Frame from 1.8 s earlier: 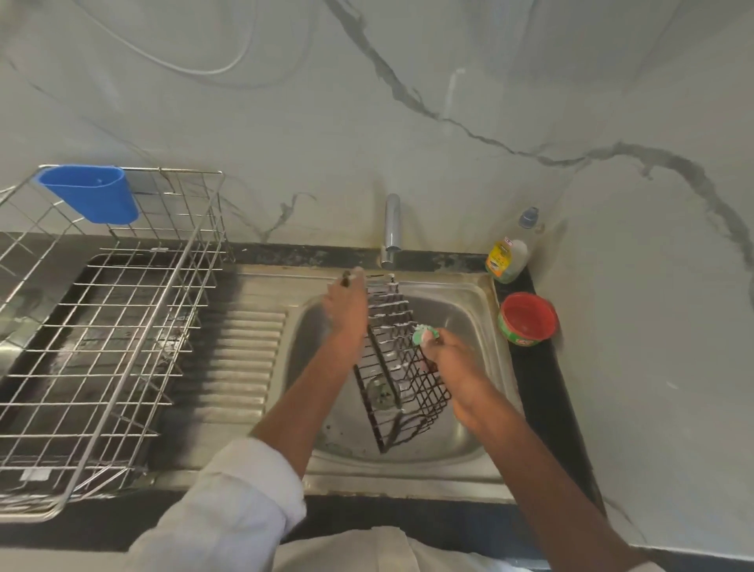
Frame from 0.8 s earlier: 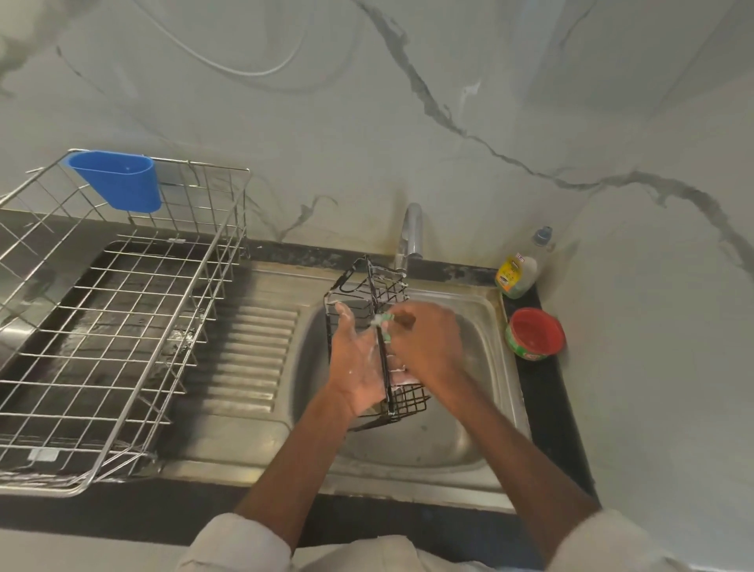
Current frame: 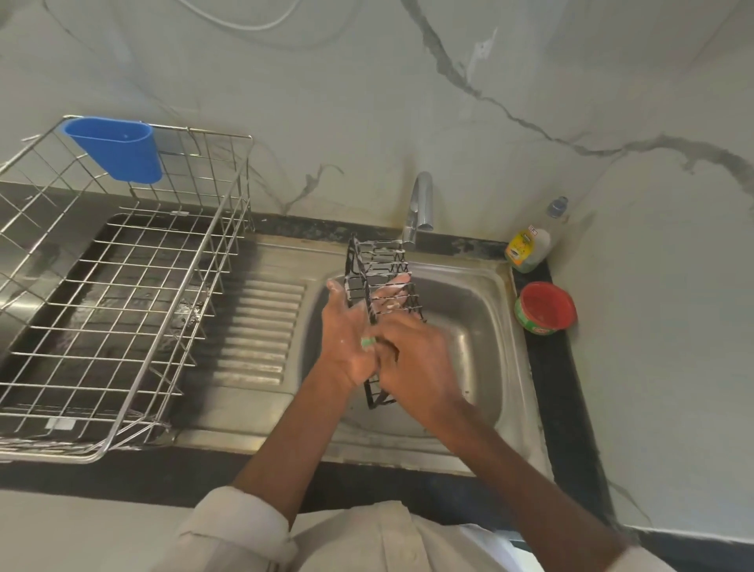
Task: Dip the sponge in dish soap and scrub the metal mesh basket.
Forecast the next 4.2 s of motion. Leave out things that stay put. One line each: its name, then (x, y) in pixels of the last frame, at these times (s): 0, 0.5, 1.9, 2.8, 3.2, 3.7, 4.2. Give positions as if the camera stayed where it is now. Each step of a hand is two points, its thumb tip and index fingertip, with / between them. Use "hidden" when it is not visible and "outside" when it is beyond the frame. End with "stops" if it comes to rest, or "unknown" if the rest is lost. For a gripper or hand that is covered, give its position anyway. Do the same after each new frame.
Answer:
black wire mesh basket: (382, 318) (374, 325) (404, 324) (413, 320) (397, 309) (400, 332) (411, 340)
small green sponge: (369, 342) (400, 337) (415, 300) (435, 282) (410, 350) (432, 345) (459, 325)
left hand: (336, 281)/(402, 296) (346, 287)/(389, 292) (369, 281)/(413, 289) (365, 272)/(412, 278) (351, 279)/(404, 280) (338, 289)/(393, 296) (354, 293)/(408, 301)
right hand: (389, 340)/(374, 340) (412, 338)/(400, 332) (428, 301)/(417, 292) (444, 281)/(435, 275) (428, 358)/(412, 346) (433, 358)/(420, 350) (460, 325)/(457, 321)

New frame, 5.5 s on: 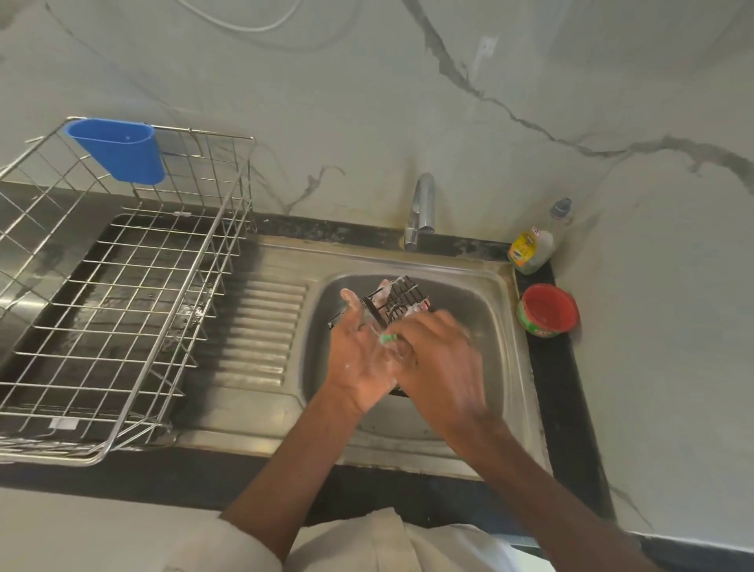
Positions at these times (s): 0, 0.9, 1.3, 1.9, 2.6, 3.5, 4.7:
black wire mesh basket: (391, 328) (381, 349) (386, 347) (386, 350) (392, 348) (379, 346) (350, 333)
small green sponge: (388, 339) (398, 309) (409, 317) (409, 300) (410, 306) (388, 305) (350, 332)
left hand: (356, 290)/(407, 302) (373, 301)/(418, 305) (364, 298)/(409, 305) (369, 303)/(417, 312) (350, 299)/(411, 302) (350, 300)/(403, 308) (352, 315)/(387, 323)
right hand: (407, 341)/(392, 335) (418, 310)/(410, 319) (424, 323)/(413, 316) (417, 305)/(406, 302) (416, 312)/(408, 308) (395, 311)/(390, 312) (354, 335)/(348, 335)

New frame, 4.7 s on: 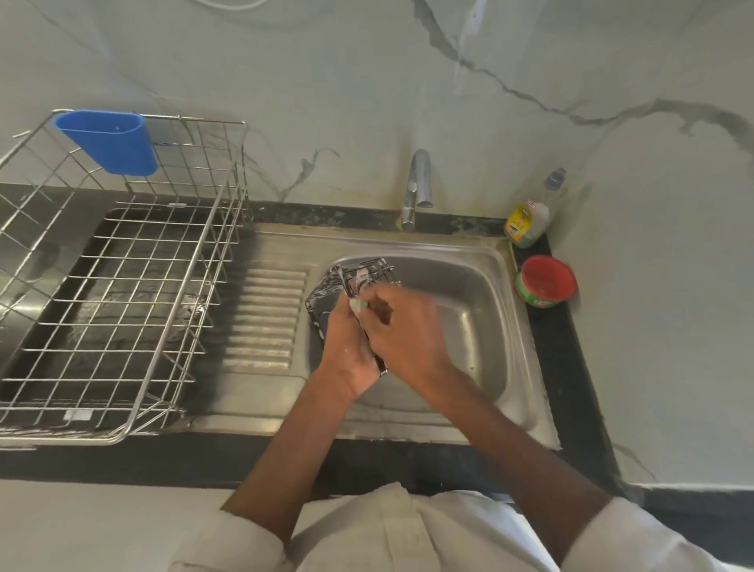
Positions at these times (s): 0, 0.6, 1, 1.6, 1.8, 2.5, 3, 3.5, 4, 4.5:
black wire mesh basket: (356, 309) (371, 311) (384, 319) (380, 320) (373, 319) (378, 315) (387, 302) (392, 300) (391, 320) (372, 306)
small green sponge: (357, 305) (369, 320) (410, 328) (423, 318) (385, 330) (388, 340) (427, 280) (388, 311) (378, 308) (374, 308)
left hand: (357, 291)/(392, 297) (347, 291)/(400, 296) (330, 284)/(387, 280) (328, 284)/(381, 279) (329, 284)/(377, 284) (344, 274)/(388, 283) (366, 273)/(395, 276) (347, 276)/(385, 286) (340, 294)/(388, 298) (332, 274)/(383, 284)
right hand: (361, 309)/(356, 309) (377, 328)/(363, 324) (418, 332)/(407, 323) (432, 327)/(422, 321) (390, 330)/(377, 323) (407, 340)/(396, 333) (433, 284)/(431, 271) (399, 315)/(388, 304) (398, 309)/(379, 296) (411, 304)/(391, 295)

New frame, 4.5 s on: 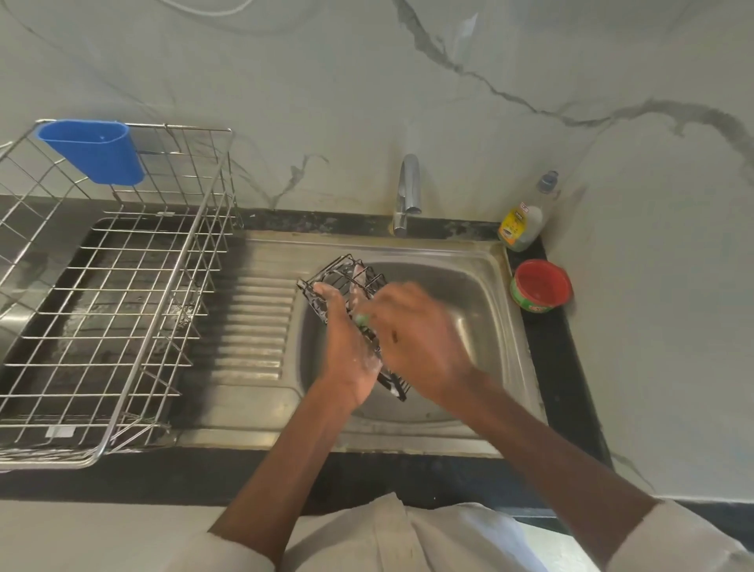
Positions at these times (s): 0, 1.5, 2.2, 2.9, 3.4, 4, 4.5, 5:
black wire mesh basket: (359, 316) (391, 328) (378, 305) (403, 325) (410, 310) (409, 317) (432, 330) (412, 303)
small green sponge: (359, 318) (399, 278) (384, 277) (437, 285) (393, 320) (472, 343) (402, 322) (389, 308)
left hand: (317, 284)/(372, 293) (328, 293)/(382, 293) (339, 267)/(401, 282) (395, 283)/(412, 288) (348, 289)/(382, 282) (341, 304)/(370, 287) (341, 280)/(403, 292) (346, 249)/(405, 273)
right hand: (397, 313)/(377, 305) (413, 285)/(402, 275) (401, 287)/(384, 280) (452, 290)/(443, 278) (414, 330)/(400, 320) (490, 363)/(477, 341) (424, 326)/(413, 323) (421, 286)/(409, 290)

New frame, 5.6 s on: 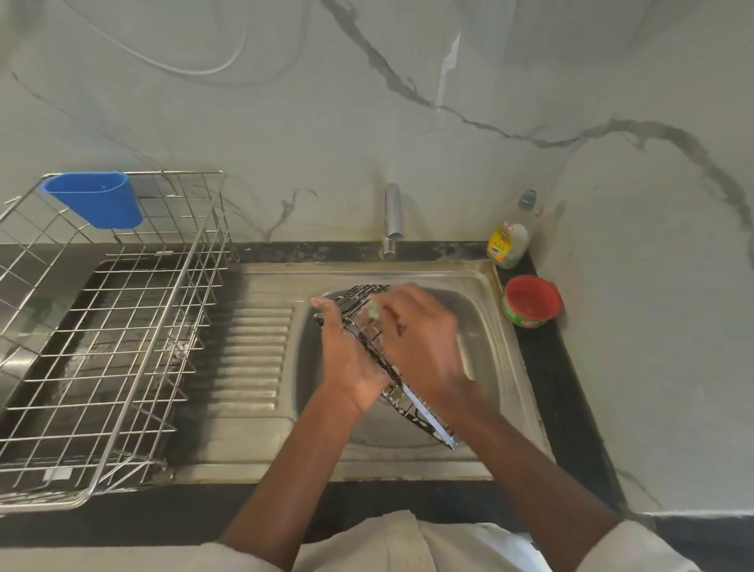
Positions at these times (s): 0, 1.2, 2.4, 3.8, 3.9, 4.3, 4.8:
black wire mesh basket: (386, 354) (400, 358) (365, 343) (353, 320) (355, 323) (356, 331) (353, 332)
small green sponge: (375, 311) (442, 341) (396, 325) (360, 353) (351, 323) (370, 318) (377, 368)
left hand: (321, 293)/(387, 307) (331, 280)/(381, 303) (333, 319)/(386, 317) (342, 306)/(380, 310) (343, 308)/(380, 314) (329, 307)/(373, 309) (330, 314)/(380, 314)
right hand: (389, 310)/(378, 310) (447, 339)/(445, 335) (391, 332)/(377, 327) (366, 342)/(354, 336) (360, 329)/(348, 323) (376, 320)/(365, 316) (409, 364)/(387, 356)

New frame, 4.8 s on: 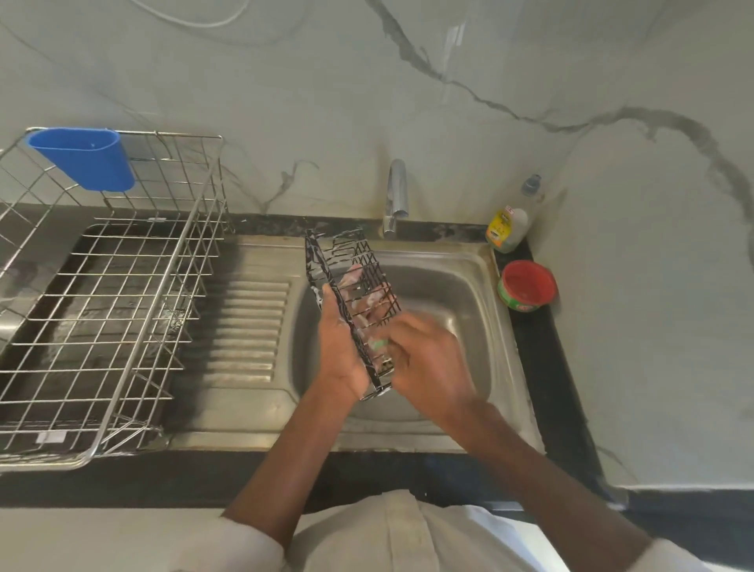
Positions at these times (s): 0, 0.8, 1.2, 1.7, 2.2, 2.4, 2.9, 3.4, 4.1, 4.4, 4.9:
black wire mesh basket: (356, 307) (345, 321) (356, 340) (365, 327) (360, 328) (359, 327) (372, 341) (389, 329) (393, 308) (412, 316) (396, 312)
small green sponge: (379, 343) (384, 362) (403, 345) (374, 354) (397, 379) (417, 329) (402, 304) (403, 313) (410, 315) (368, 313) (394, 328)
left hand: (333, 288)/(383, 290) (308, 307)/(352, 295) (308, 314)/(352, 305) (325, 302)/(377, 299) (321, 296)/(373, 290) (318, 290)/(357, 285) (344, 299)/(380, 310) (342, 268)/(339, 267) (357, 285)/(354, 289) (361, 292)/(364, 296) (353, 296)/(353, 301)
right hand: (411, 340)/(389, 331) (407, 357)/(399, 348) (417, 355)/(409, 346) (388, 361)/(378, 353) (416, 369)/(398, 366) (426, 326)/(420, 315) (404, 306)/(397, 302) (399, 316)/(398, 310) (423, 319)/(407, 309) (394, 320)/(379, 307) (414, 342)/(395, 324)

